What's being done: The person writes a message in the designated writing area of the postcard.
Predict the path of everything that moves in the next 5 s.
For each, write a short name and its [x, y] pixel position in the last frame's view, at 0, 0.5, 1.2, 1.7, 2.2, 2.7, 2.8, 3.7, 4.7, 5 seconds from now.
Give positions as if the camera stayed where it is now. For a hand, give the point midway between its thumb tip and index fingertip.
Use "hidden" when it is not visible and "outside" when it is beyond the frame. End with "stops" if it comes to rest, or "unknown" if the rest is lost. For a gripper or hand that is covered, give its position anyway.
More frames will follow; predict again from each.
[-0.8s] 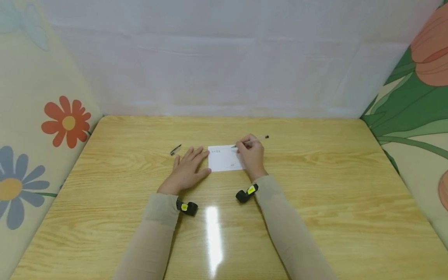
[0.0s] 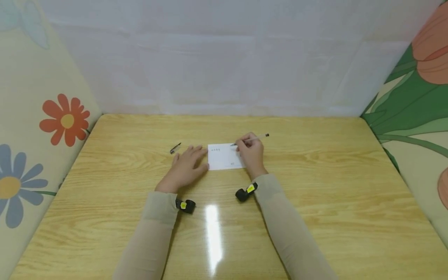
clear pen cap with black clip: [175, 148] [175, 148] [175, 147] [174, 149] [175, 148] [176, 149] [177, 150] [187, 147] [204, 146] [207, 146]
left hand: [193, 156] [180, 149] [160, 145] [159, 150] [160, 150] [160, 152] [160, 152] [170, 148] [187, 148] [189, 148]

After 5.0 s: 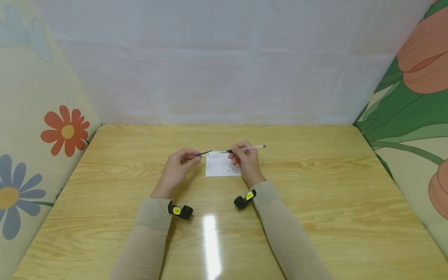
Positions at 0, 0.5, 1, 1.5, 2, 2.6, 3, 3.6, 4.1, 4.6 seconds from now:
white pen with black grip: [244, 149] [242, 150] [240, 150] [238, 151] [236, 151] stops
clear pen cap with black clip: [204, 153] [208, 155] [211, 157] [213, 157] stops
left hand: [187, 156] [190, 157] [193, 158] [194, 158] stops

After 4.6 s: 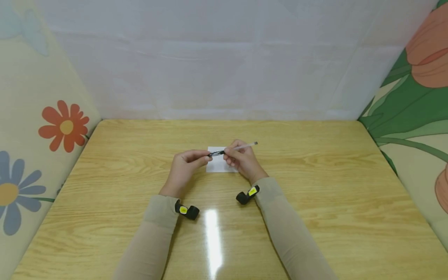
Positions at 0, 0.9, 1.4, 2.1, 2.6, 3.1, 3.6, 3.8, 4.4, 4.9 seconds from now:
white pen with black grip: [235, 149] [229, 152] [227, 152] [223, 162] [222, 164] [222, 164] [223, 164] [224, 162] [234, 156] [249, 149]
clear pen cap with black clip: [216, 154] [209, 151] [207, 149] [206, 151] [206, 152] [208, 150] [210, 147] [211, 145] [224, 138] [242, 132]
left hand: [197, 154] [190, 150] [188, 148] [187, 147] [187, 146] [190, 146] [189, 146] [188, 146] [182, 146] [183, 147]
right hand: [213, 150] [208, 152] [210, 149] [204, 156] [203, 157] [204, 158] [205, 156] [206, 154] [217, 148] [233, 143]

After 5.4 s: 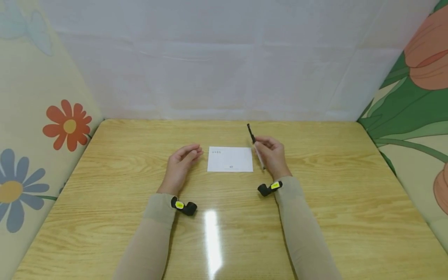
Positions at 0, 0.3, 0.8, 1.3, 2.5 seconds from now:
clear pen cap with black clip: [250, 130] [257, 130] [261, 131] [258, 134] [257, 137]

